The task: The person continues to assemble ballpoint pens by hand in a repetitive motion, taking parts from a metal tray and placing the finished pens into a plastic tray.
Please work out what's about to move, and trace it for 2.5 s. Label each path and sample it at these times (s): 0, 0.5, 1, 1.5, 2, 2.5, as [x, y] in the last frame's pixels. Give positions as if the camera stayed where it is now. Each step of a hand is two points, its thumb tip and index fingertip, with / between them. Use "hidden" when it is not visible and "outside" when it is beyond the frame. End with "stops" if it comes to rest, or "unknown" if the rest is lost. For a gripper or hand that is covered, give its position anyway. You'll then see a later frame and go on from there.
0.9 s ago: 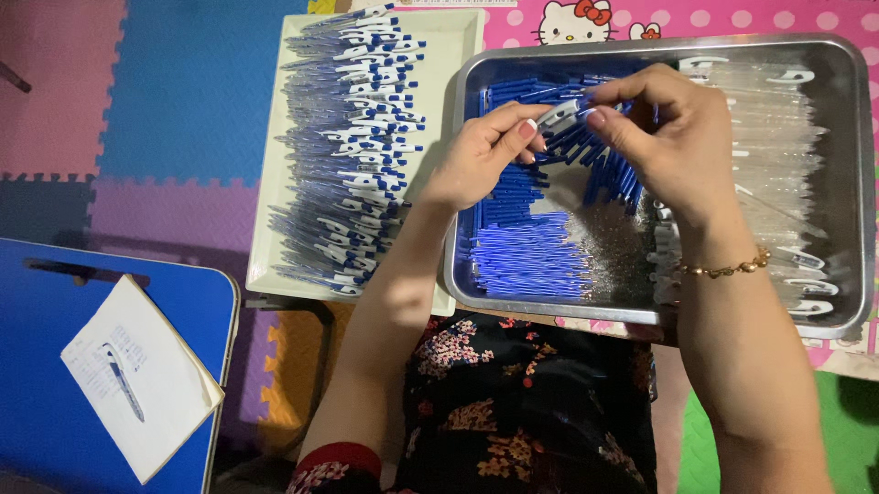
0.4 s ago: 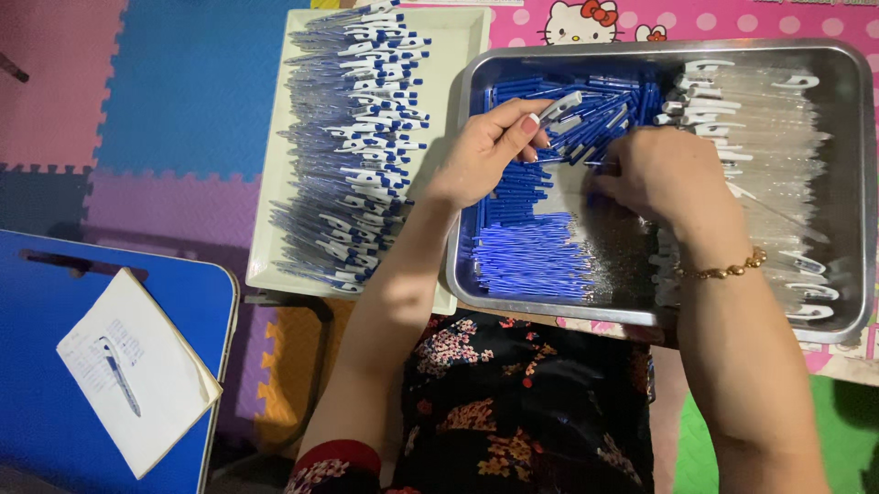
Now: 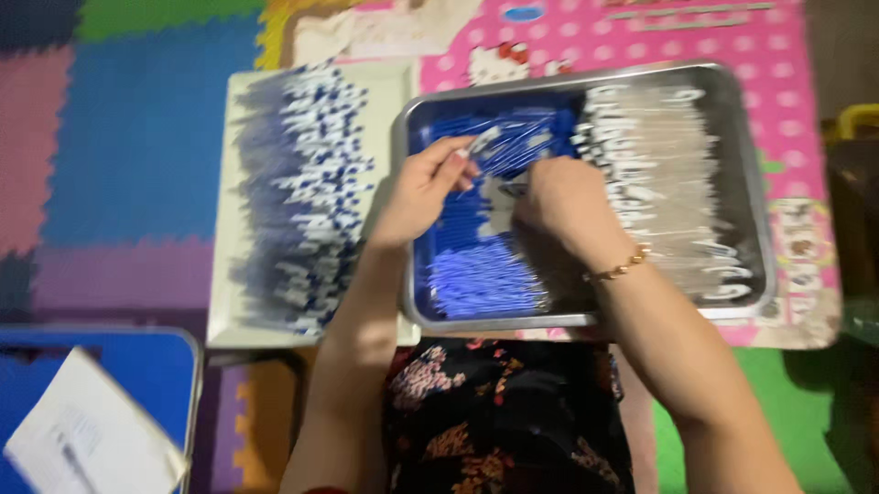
clear pen barrel with white clip: [481, 141] [484, 148] [476, 140] [502, 168] [491, 149] [493, 151]
blue plastic pen plunger: hidden [521, 112] [510, 130] [530, 160] [520, 130] [520, 132]
blue plastic pen plunger: hidden [579, 131] [574, 128] [572, 133] [595, 122] [592, 118]
left hand: [459, 152]/[478, 141] [466, 160]/[482, 141] [457, 154]/[473, 133] [481, 173]/[503, 157] [472, 169]/[491, 141] [475, 169]/[494, 141]
right hand: [516, 206]/[540, 199] [520, 134]/[527, 98] [527, 137]/[524, 129] [546, 154]/[532, 146] [534, 106]/[544, 114] [528, 109]/[543, 125]

